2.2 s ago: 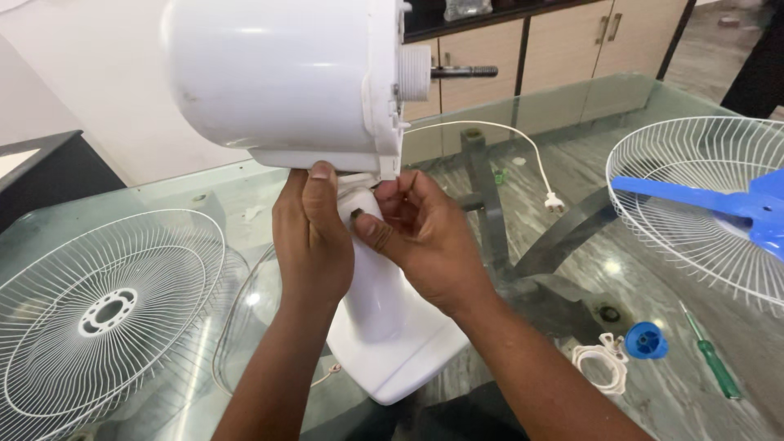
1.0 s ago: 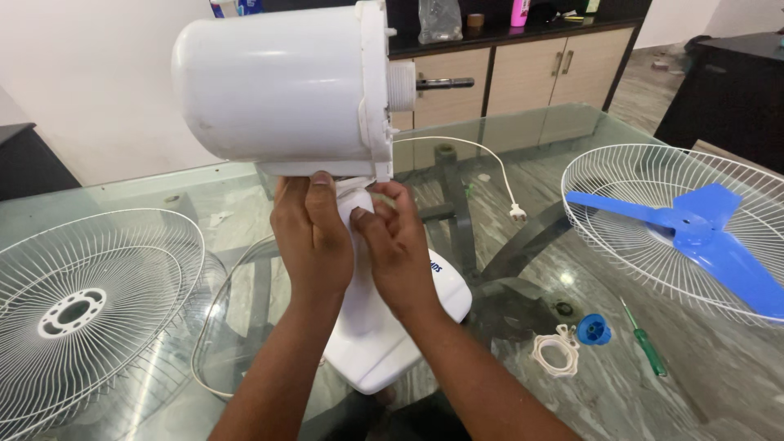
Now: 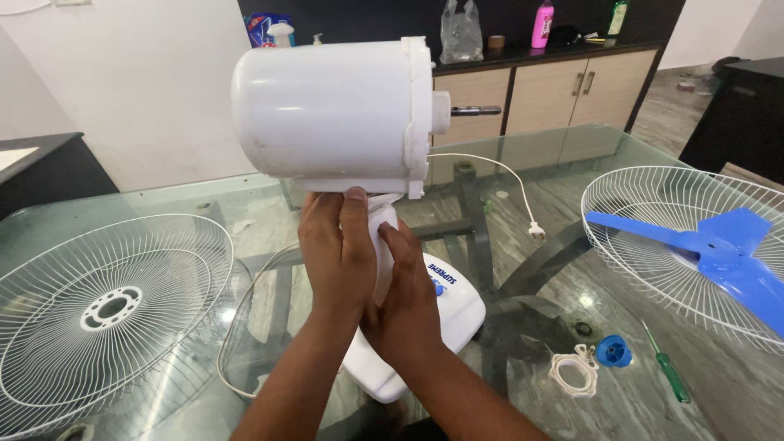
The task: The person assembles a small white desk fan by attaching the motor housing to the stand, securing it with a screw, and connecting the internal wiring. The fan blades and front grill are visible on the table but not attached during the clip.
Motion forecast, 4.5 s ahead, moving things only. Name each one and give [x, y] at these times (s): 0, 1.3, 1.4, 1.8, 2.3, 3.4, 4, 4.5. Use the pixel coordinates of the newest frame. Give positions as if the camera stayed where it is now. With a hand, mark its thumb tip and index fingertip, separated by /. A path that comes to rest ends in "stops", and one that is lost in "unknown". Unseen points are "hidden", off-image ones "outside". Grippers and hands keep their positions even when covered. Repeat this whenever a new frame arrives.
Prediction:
white desk fan body (motor and stand): [381, 227] [420, 205] [415, 207] [390, 238] [343, 324] [330, 368] [330, 369] [335, 372]
left hand: [353, 190]/[368, 189] [257, 161]/[339, 158] [210, 169]/[327, 127] [200, 189]/[289, 187] [125, 304]/[236, 263] [221, 355]/[228, 335] [222, 355]/[227, 343] [220, 354]/[220, 352]
right hand: [345, 284]/[388, 226] [398, 302]/[440, 156] [399, 309]/[426, 165] [416, 326]/[374, 233] [403, 405]/[309, 388] [365, 364]/[313, 391] [374, 358]/[328, 380] [412, 325]/[396, 335]

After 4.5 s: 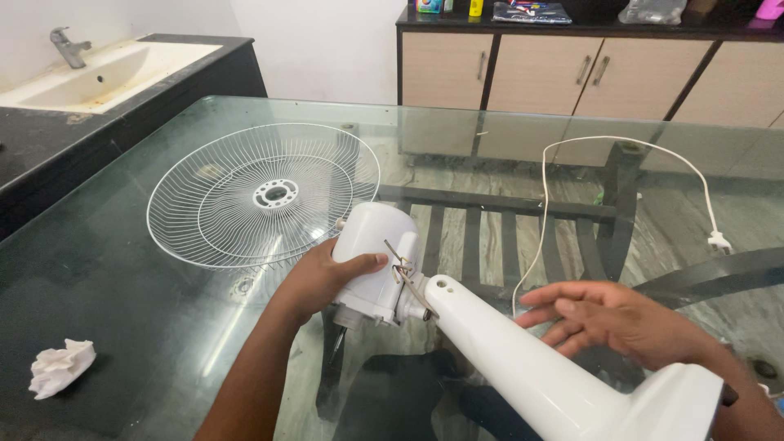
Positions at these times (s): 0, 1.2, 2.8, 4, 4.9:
white desk fan body (motor and stand): [468, 312] [442, 285] [470, 327] [419, 261] [450, 279]
left hand: [379, 260]/[367, 259] [410, 266]/[409, 273] [437, 358]/[458, 327] [421, 310]/[386, 283] [449, 330]/[412, 286]
right hand: [560, 297]/[528, 301] [618, 409]/[655, 317] [731, 398]/[741, 384] [472, 316]/[482, 285] [490, 337]/[506, 300]

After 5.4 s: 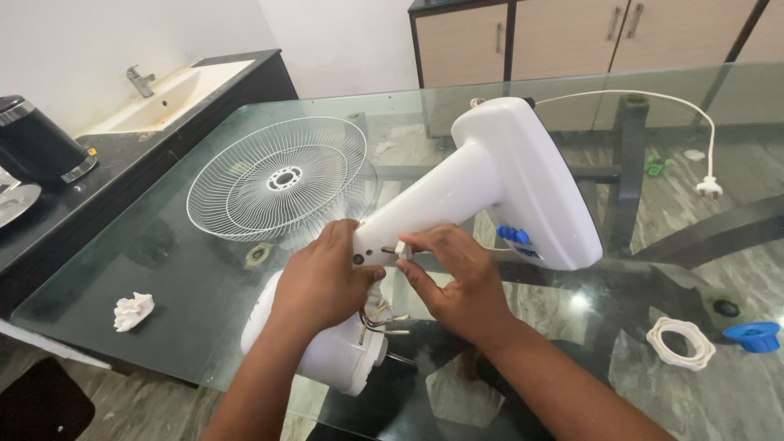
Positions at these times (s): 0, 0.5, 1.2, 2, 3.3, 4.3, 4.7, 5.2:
white wing-head screw: [399, 250] [398, 255] [387, 266] [387, 268] [384, 264] [384, 264] [386, 264] [376, 269]
right hand: [400, 265]/[404, 237] [397, 270]/[398, 240] [378, 295]/[387, 252] [385, 282]/[398, 267] [398, 298]/[412, 279] [398, 290]/[393, 271] [407, 287]/[409, 262] [398, 286]/[385, 269]

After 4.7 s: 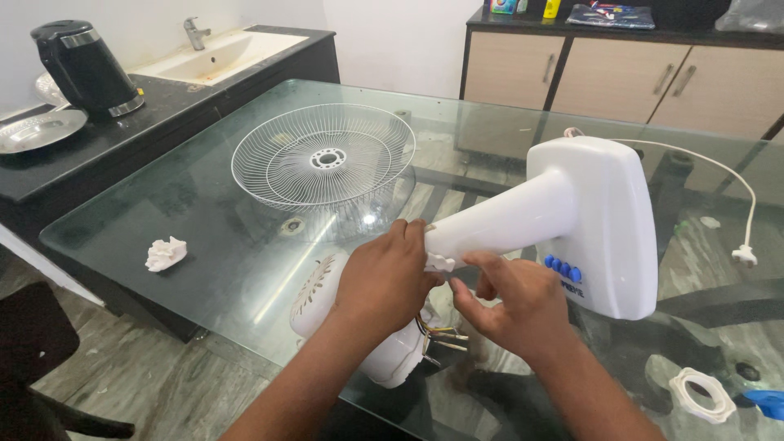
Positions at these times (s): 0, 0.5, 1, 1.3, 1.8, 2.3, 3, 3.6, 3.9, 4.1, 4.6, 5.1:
white desk fan body (motor and stand): [451, 239] [445, 242] [448, 242] [450, 244] [461, 249] [460, 248] [459, 246] [454, 248] [458, 249] stops
white wing-head screw: [440, 262] [434, 265] [438, 267] [438, 271] [448, 277] [451, 270] [451, 268] [447, 270] [452, 266] [447, 274] [449, 269] [453, 273]
left hand: [436, 282]/[418, 236] [427, 273]/[423, 232] [435, 255]/[426, 232] [430, 278]/[428, 236] [437, 301]/[434, 244] [431, 287]/[432, 233] [431, 285]/[428, 234] [430, 284]/[430, 239] [429, 284]/[433, 238] [429, 285]/[433, 236] [430, 285]/[434, 240] [432, 289]/[438, 241]
right hand: [455, 289]/[467, 264] [454, 285]/[447, 266] [437, 287]/[451, 279] [438, 286]/[444, 259] [459, 259]/[461, 291] [444, 285]/[467, 275] [443, 279]/[468, 275] [446, 283]/[464, 264] [446, 260]/[470, 282] [451, 258]/[458, 282] [440, 268]/[465, 277] [457, 294]/[449, 267]

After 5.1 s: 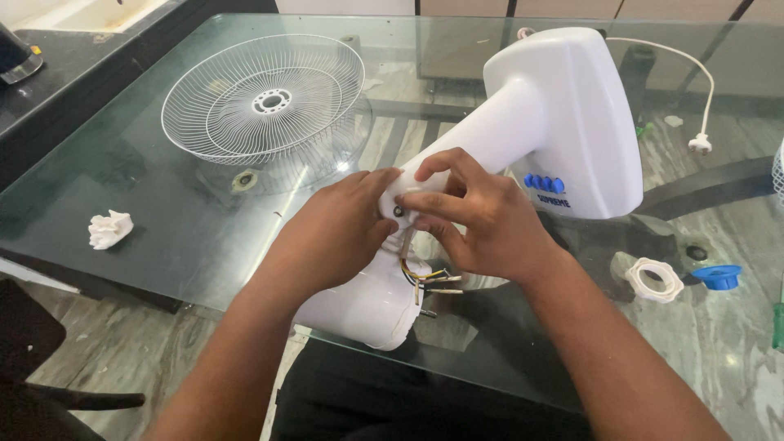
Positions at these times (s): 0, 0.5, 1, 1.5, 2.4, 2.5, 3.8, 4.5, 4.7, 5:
white desk fan body (motor and stand): [419, 181] [421, 174] [424, 175] [438, 164] [397, 138] [399, 142] [404, 153] [408, 157] [396, 150] [399, 150]
white wing-head screw: [410, 206] [409, 203] [419, 197] [426, 180] [401, 159] [403, 170] [415, 179] [411, 176] stops
left hand: [391, 226]/[393, 174] [376, 222]/[389, 175] [387, 183]/[399, 183] [424, 150]/[456, 178] [393, 128]/[426, 132] [379, 116]/[424, 128] [366, 129]/[419, 131] [363, 120]/[420, 123] [351, 120]/[413, 137] [357, 115]/[415, 123]
right hand: [417, 228]/[403, 199] [395, 214]/[414, 186] [406, 197]/[418, 190] [418, 179]/[435, 175] [399, 175]/[415, 137] [406, 193]/[407, 153] [416, 201]/[421, 157] [385, 176]/[431, 181] [383, 156]/[419, 193] [406, 201]/[430, 155]

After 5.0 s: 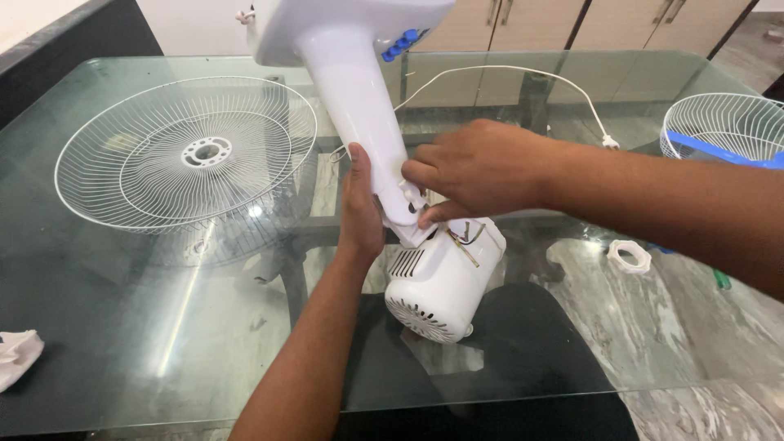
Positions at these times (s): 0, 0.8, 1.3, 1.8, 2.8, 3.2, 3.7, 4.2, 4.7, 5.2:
white desk fan body (motor and stand): [391, 178] [391, 190] [391, 187] [388, 183] [377, 178] [403, 203] [471, 245] [470, 247] [432, 216] [430, 213]
white wing-head screw: [414, 197] hidden hidden hidden [386, 197] hidden hidden hidden hidden hidden
left hand: [347, 150]/[398, 149] [356, 148]/[405, 164] [361, 150]/[405, 149] [341, 154]/[395, 147] [336, 145]/[390, 148] [374, 155]/[423, 168] [474, 225]/[492, 243] [478, 217]/[494, 245] [414, 170]/[452, 190] [428, 186]/[451, 209]
right hand: [421, 224]/[429, 177] [408, 226]/[410, 180] [392, 234]/[423, 188] [374, 205]/[423, 207] [407, 209]/[409, 200] [427, 214]/[396, 209] [476, 269]/[456, 226] [479, 273]/[478, 224] [436, 240]/[441, 196] [440, 230]/[428, 192]

